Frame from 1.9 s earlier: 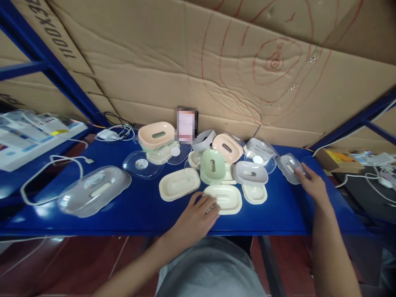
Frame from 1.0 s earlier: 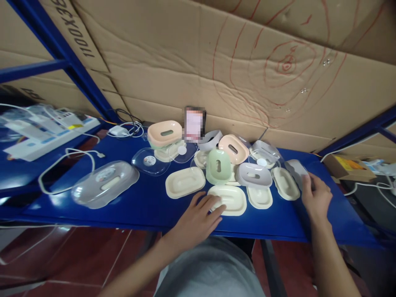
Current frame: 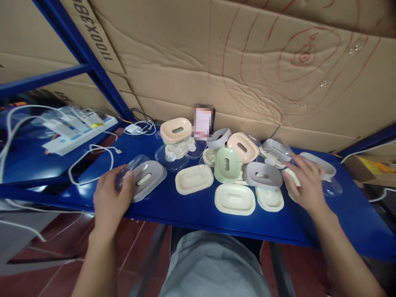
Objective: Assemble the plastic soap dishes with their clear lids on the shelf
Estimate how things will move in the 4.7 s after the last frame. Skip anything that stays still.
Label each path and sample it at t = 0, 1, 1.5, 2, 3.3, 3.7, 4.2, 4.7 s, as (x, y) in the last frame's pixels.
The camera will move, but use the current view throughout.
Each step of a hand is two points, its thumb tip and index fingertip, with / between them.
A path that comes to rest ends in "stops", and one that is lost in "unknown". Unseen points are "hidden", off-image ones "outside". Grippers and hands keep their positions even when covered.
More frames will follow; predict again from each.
green soap dish insert: (227, 165) (227, 165) (227, 165) (227, 165) (227, 165) (227, 165) (227, 165) (235, 174)
grey soap dish insert: (146, 179) (141, 181) (197, 142) (216, 138) stops
left hand: (134, 173)/(131, 168) (125, 172)/(127, 167) (136, 176)/(135, 167) (186, 160)/(191, 154) (204, 134)/(198, 118) (204, 133)/(198, 121) (213, 175)/(214, 161) (218, 217)/(223, 206)
right hand: (285, 174)/(280, 164) (143, 187)/(143, 188) (209, 150)/(198, 149) (220, 146)/(219, 144) (263, 168)/(258, 164) (260, 171)/(254, 167) (251, 178)/(245, 175) (248, 188)/(232, 183)

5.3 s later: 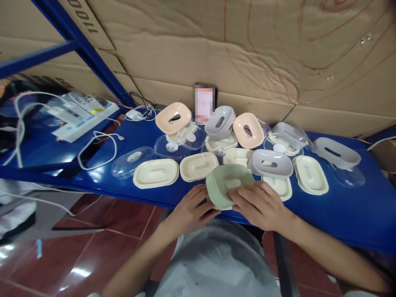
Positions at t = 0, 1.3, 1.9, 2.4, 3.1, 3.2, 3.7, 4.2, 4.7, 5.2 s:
green soap dish insert: (230, 184) (227, 194) (223, 191) (222, 189) (226, 189) (225, 189) (233, 195) (359, 206) stops
grey soap dish insert: (272, 163) (266, 163) (271, 165) (271, 165) (271, 165) (271, 165) (271, 165) (271, 165) (266, 165) (219, 188)
cream soap dish base: (199, 167) (199, 167) (199, 167) (199, 167) (199, 167) (199, 167) (199, 167) (206, 175) (222, 193) (221, 194)
clear oval lid: (220, 149) (220, 149) (230, 157) (226, 187) (228, 187) (227, 187) (236, 193) (365, 203) stops
left hand: (218, 210)/(220, 206) (218, 211)/(222, 201) (215, 208)/(218, 192) (215, 205)/(218, 191) (217, 201)/(220, 188) (217, 202)/(221, 188) (211, 202)/(215, 188) (196, 188)/(199, 188) (213, 209)/(216, 207) (215, 207)/(213, 199)
right hand: (236, 206)/(224, 197) (269, 181)/(263, 167) (235, 172)/(228, 157) (243, 209)/(234, 197) (241, 203)/(236, 186) (240, 203)/(234, 184) (250, 211)/(248, 197) (344, 214)/(384, 210) (272, 184)/(267, 174) (232, 206)/(221, 200)

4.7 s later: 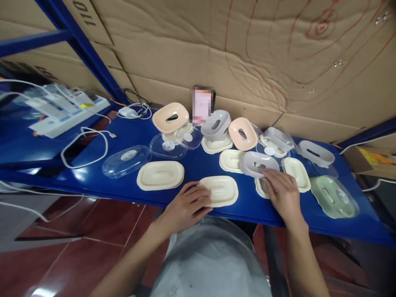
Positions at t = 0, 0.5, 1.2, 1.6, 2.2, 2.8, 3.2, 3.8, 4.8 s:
grey soap dish insert: (259, 164) (217, 185) (217, 186) (218, 186) (213, 188) (261, 191) (313, 198) (359, 205) (359, 205)
cream soap dish base: (160, 175) (160, 175) (160, 175) (160, 175) (160, 175) (160, 175) (160, 175) (198, 184) (191, 168)
cream soap dish base: (263, 186) (263, 186) (263, 186) (263, 186) (263, 186) (263, 186) (263, 186) (263, 186) (250, 195)
clear oval lid: (189, 137) (189, 137) (189, 154) (219, 182) (214, 185) (263, 187) (314, 195) (362, 202) (362, 202)
left hand: (210, 206)/(213, 204) (211, 205)/(210, 196) (190, 164)/(190, 160) (201, 188)/(196, 167) (207, 203)/(209, 189) (204, 201)/(207, 187) (194, 194)/(201, 188) (194, 201)/(201, 195) (229, 212)/(241, 204)
right hand: (264, 182)/(260, 173) (228, 203)/(217, 197) (227, 202)/(226, 187) (225, 201)/(225, 181) (220, 204)/(214, 184) (262, 206)/(276, 193) unknown

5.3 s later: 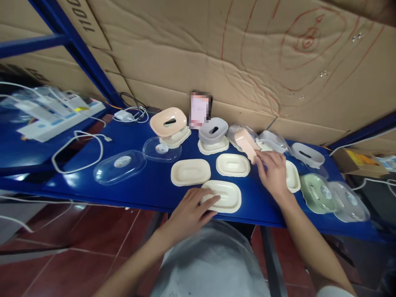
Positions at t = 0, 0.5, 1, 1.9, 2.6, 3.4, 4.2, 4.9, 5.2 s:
grey soap dish insert: (213, 130) (213, 130) (214, 129) (261, 169) (255, 173) stops
peach soap dish insert: (247, 144) (220, 192) (221, 196) (223, 199) (223, 198) (222, 197) (225, 196) (232, 199) (232, 197)
cream soap dish base: (222, 196) (220, 205) hidden hidden hidden hidden hidden hidden hidden
clear oval lid: (266, 154) (266, 154) (266, 154) (266, 154) (265, 153) (226, 192) (227, 192) (230, 194) (231, 192)
left hand: (214, 209)/(220, 200) (215, 209)/(219, 199) (212, 208)/(220, 196) (213, 212)/(217, 210) (215, 212)/(218, 207) (214, 210)/(218, 193) (216, 210)/(219, 190) stops
right hand: (256, 161)/(252, 155) (232, 211)/(220, 205) (222, 140)/(214, 134) (247, 181)/(238, 169) (275, 167)/(270, 165) (233, 208)/(227, 189) (226, 210)/(223, 191) stops

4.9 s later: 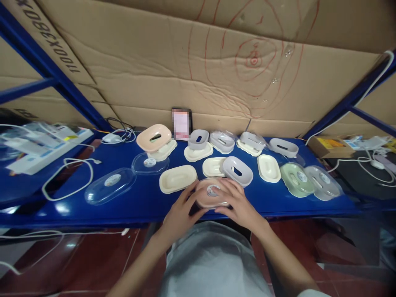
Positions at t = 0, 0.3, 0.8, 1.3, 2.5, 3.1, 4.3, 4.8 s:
grey soap dish insert: (238, 171) (238, 171) (238, 171) (238, 171) (238, 171) (239, 168) (214, 185) (211, 187)
peach soap dish insert: (213, 194) (212, 193) (208, 195) (208, 196) (305, 148) (301, 149) stops
cream soap dish base: (215, 167) (215, 167) (215, 167) (215, 167) (215, 167) (215, 167) (208, 194) (209, 195)
clear oval lid: (213, 191) (214, 190) (210, 192) (210, 193) (306, 146) (302, 146) stops
left hand: (204, 207)/(205, 188) (204, 208)/(205, 188) (204, 212)/(202, 186) (205, 214)/(202, 187) (202, 205)/(206, 197) (206, 203)/(209, 190) (148, 177)/(154, 162) (148, 172)/(148, 160)
right hand: (216, 209)/(211, 188) (217, 208)/(211, 190) (218, 209)/(207, 197) (216, 214)/(206, 201) (305, 139)/(307, 145) (239, 183)/(233, 172) (213, 204)/(208, 187) (212, 205)/(204, 193)

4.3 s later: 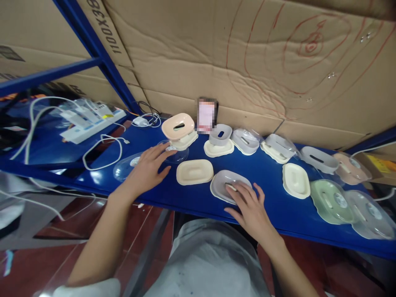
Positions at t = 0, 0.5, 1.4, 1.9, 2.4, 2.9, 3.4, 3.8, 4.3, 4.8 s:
clear oval lid: (125, 167) (125, 167) (125, 167) (125, 167) (125, 167) (125, 167) (170, 162) (175, 161) stops
grey soap dish insert: (230, 186) (227, 187) (227, 187) (226, 188) (228, 187) (254, 172) stops
grey soap dish insert: (220, 134) (220, 134) (220, 134) (220, 134) (220, 134) (220, 134) (220, 134) (221, 133) (219, 147) (197, 177)
cream soap dish base: (219, 148) (219, 148) (219, 148) (219, 148) (219, 148) (219, 148) (219, 148) (219, 148) (223, 162) (211, 160)
clear oval lid: (173, 153) (173, 151) (229, 182) (228, 185) (230, 183) (255, 170) stops
left hand: (168, 164)/(175, 151) (168, 160)/(169, 147) (220, 195)/(226, 188) (219, 200)/(226, 189) (216, 197)/(220, 185) (171, 181)/(179, 168) (175, 172)/(176, 162) (228, 156)/(229, 140) (216, 163)/(217, 158) (178, 192)/(184, 186)
right hand: (227, 206)/(225, 188) (226, 207)/(219, 192) (239, 202)/(237, 183) (237, 204)/(233, 187) (240, 202)/(236, 185) (230, 207)/(221, 190) (226, 208)/(219, 195) (225, 208)/(219, 195) (226, 208)/(219, 194) (226, 201)/(219, 185)

